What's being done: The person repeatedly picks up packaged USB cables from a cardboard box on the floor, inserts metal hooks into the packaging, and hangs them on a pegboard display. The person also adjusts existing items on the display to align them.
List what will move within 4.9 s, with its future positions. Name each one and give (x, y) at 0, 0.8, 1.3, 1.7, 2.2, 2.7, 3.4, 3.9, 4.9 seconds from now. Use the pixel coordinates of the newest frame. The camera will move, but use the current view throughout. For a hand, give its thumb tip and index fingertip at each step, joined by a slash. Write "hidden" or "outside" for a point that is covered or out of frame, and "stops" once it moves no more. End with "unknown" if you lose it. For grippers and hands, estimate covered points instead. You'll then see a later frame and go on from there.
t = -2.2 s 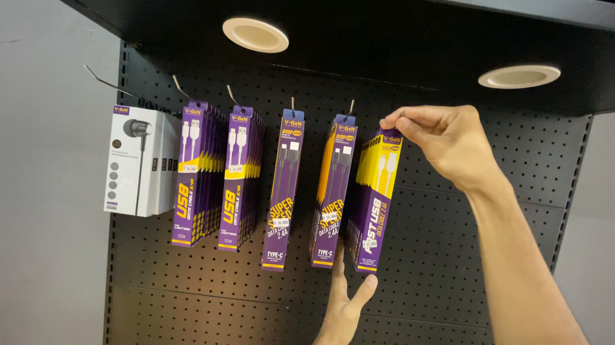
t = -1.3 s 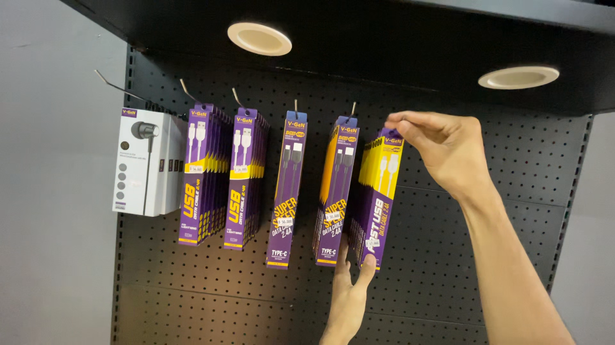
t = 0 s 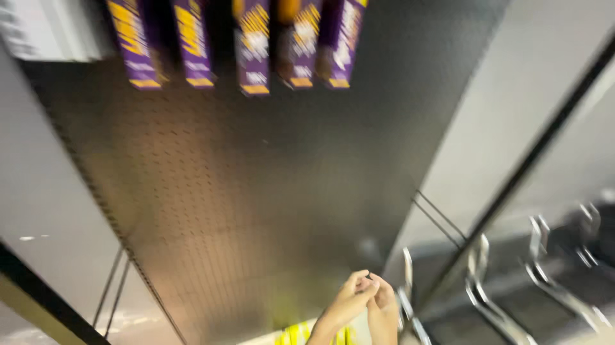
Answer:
left hand: (378, 287)/(371, 275) outside outside outside outside outside outside outside outside
right hand: (370, 291)/(372, 279) outside outside outside outside outside outside outside outside

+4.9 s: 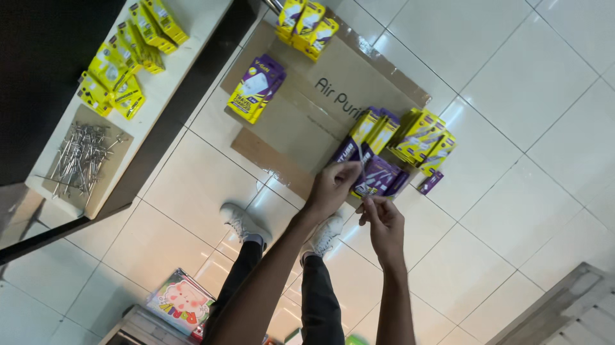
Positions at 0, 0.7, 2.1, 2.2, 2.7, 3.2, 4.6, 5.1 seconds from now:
metal pegboard hook: (364, 174) (408, 179) (390, 167) (378, 175) (404, 175) (398, 179) (420, 190) (417, 192)
bunch of three purple and yellow cable boxes: (354, 140) (347, 140) (328, 154) (328, 161) (316, 169) (307, 174) (307, 160) (317, 155)
left hand: (363, 174)/(363, 169) (344, 166)/(333, 172) (341, 177)/(341, 166) (337, 187)/(340, 174) (319, 210)/(333, 176) (307, 214)/(323, 184) (300, 211)/(319, 182) (300, 201)/(317, 178)
right hand: (369, 204)/(364, 203) (406, 208)/(400, 205) (404, 213)/(397, 204) (416, 219)/(406, 210) (448, 222)/(435, 227) (439, 228)/(426, 239) (423, 238)/(419, 251) (426, 229)/(425, 248)

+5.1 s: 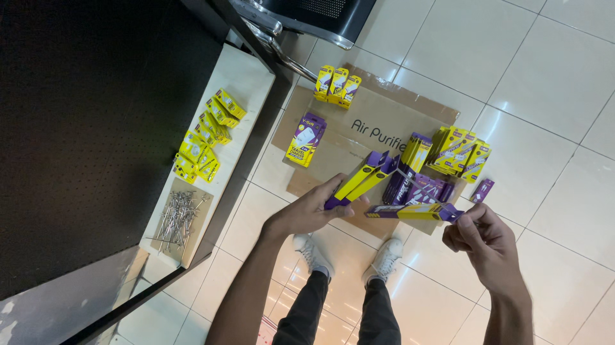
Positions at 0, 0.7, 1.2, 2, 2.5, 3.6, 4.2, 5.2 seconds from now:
metal pegboard hook: (452, 196) (453, 187) (451, 204) (463, 222) (395, 214) (433, 213) (538, 205) (569, 198)
bunch of three purple and yellow cable boxes: (362, 181) (412, 208) (440, 218) (447, 222) (431, 223) (468, 229) (507, 223) (557, 214)
purple and yellow Fast USB cable box: hidden hidden hidden hidden hidden (427, 178) (426, 170) (389, 141)
left hand: (356, 216)/(366, 197) (386, 238)/(400, 206) (364, 213)/(382, 165) (380, 224)/(398, 188) (440, 266)/(439, 198) (462, 251)/(470, 208) (424, 171)/(421, 163) (389, 155)/(382, 139)
right hand: (465, 223)/(468, 240) (463, 225)/(453, 232) (479, 236)/(473, 244) (497, 249)/(495, 261) (454, 248)/(451, 257) (506, 241)/(462, 218) (597, 235)/(556, 225) outside/(604, 206)

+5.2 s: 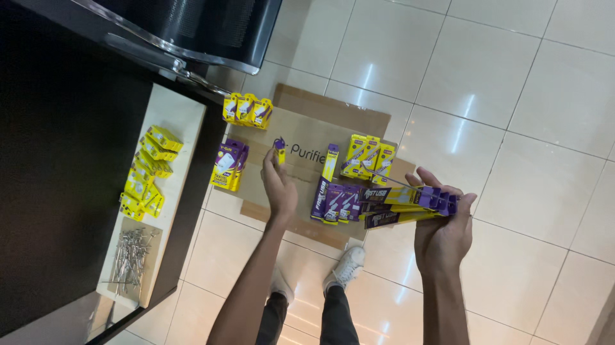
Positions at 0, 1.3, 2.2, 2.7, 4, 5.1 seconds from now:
metal pegboard hook: (415, 190) (362, 198) (376, 205) (429, 188) (378, 197) (358, 204)
bunch of three purple and yellow cable boxes: (407, 206) (358, 214) (384, 215) (407, 210) (372, 214) (373, 222)
purple and yellow Fast USB cable box: (280, 155) (269, 187) (337, 209) (397, 183) (346, 193) (351, 208)
purple and yellow Fast USB cable box: (325, 180) (325, 180) (325, 180) (321, 172) (279, 184) (329, 209)
left hand: (280, 169)/(274, 154) (265, 209)/(276, 174) (339, 229)/(359, 221) (322, 181)/(318, 168) (274, 207)/(280, 169) (303, 227)/(328, 198)
right hand: (478, 204)/(440, 194) (431, 213)/(393, 208) (427, 209)/(392, 201) (493, 215)/(455, 208) (447, 213)/(410, 210) (433, 217)/(396, 214)

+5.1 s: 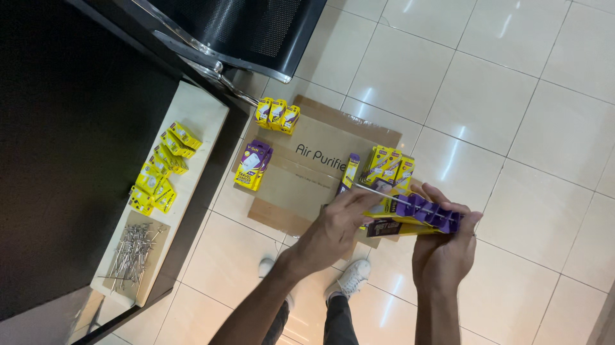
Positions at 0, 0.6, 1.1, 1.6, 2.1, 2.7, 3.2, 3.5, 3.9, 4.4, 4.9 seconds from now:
metal pegboard hook: (408, 204) (449, 202) (464, 207) (466, 210) (432, 199) (428, 198) (453, 186) (464, 193) (460, 199) (442, 201) (411, 209)
bunch of three purple and yellow cable boxes: (423, 221) (439, 218) (456, 221) (456, 225) (433, 218) (424, 212) (448, 203) (458, 208) (456, 214) (441, 218) (416, 240)
purple and yellow Fast USB cable box: (408, 206) (423, 199) (443, 206) (445, 208) (416, 204) (416, 201) (437, 188) (448, 197) (445, 203) (432, 206) (402, 222)
purple and yellow Fast USB cable box: (384, 206) (421, 186) (438, 193) (438, 195) (411, 189) (407, 192) (429, 175) (441, 185) (439, 191) (422, 195) (383, 216)
purple and yellow Fast USB cable box: (349, 176) (349, 179) (348, 177) (329, 155) (365, 185) (387, 186) (416, 166) (432, 178) (429, 185) (412, 189) (371, 201)
pair of purple and yellow cable boxes: hidden hidden hidden (352, 177) (352, 177) (352, 177) (346, 179) (346, 179) (345, 179) (324, 176) (287, 222)
left hand: (355, 223)/(388, 195) (344, 193)/(344, 181) (355, 185)/(346, 179) (333, 165)/(324, 153) (354, 200)/(362, 179) (380, 215)/(386, 189) (347, 184)/(344, 179) (361, 189)/(345, 180) (352, 188)/(342, 179) (333, 178)/(326, 170) (295, 247)/(297, 223)
right hand: (483, 219)/(446, 215) (517, 221)/(482, 214) (528, 224)/(495, 217) (527, 227)/(495, 221) (505, 216)/(471, 210) (490, 205)/(461, 205) (526, 200)/(496, 199) (533, 205)/(504, 204) (524, 213)/(498, 211) (508, 214)/(481, 213) (523, 233)/(475, 230)

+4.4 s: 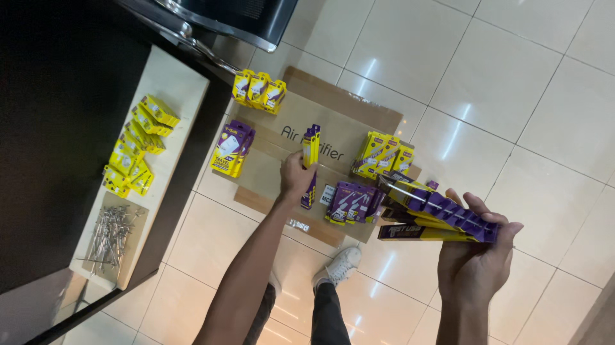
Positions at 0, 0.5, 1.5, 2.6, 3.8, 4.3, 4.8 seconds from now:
metal pegboard hook: (440, 208) (398, 240) hidden hidden hidden hidden hidden
bunch of three purple and yellow cable boxes: (437, 228) (402, 281) hidden hidden hidden hidden hidden
purple and yellow Fast USB cable box: (428, 213) (385, 255) hidden hidden hidden hidden hidden
purple and yellow Fast USB cable box: (417, 203) (367, 238) hidden hidden hidden hidden hidden
purple and yellow Fast USB cable box: (406, 193) (346, 223) hidden hidden hidden hidden hidden
pair of purple and yellow cable boxes: (310, 163) (234, 249) hidden hidden hidden hidden hidden
left hand: (319, 166)/(312, 157) (241, 284)/(246, 251) unknown
right hand: (520, 230)/(486, 226) (554, 295)/(484, 280) unknown

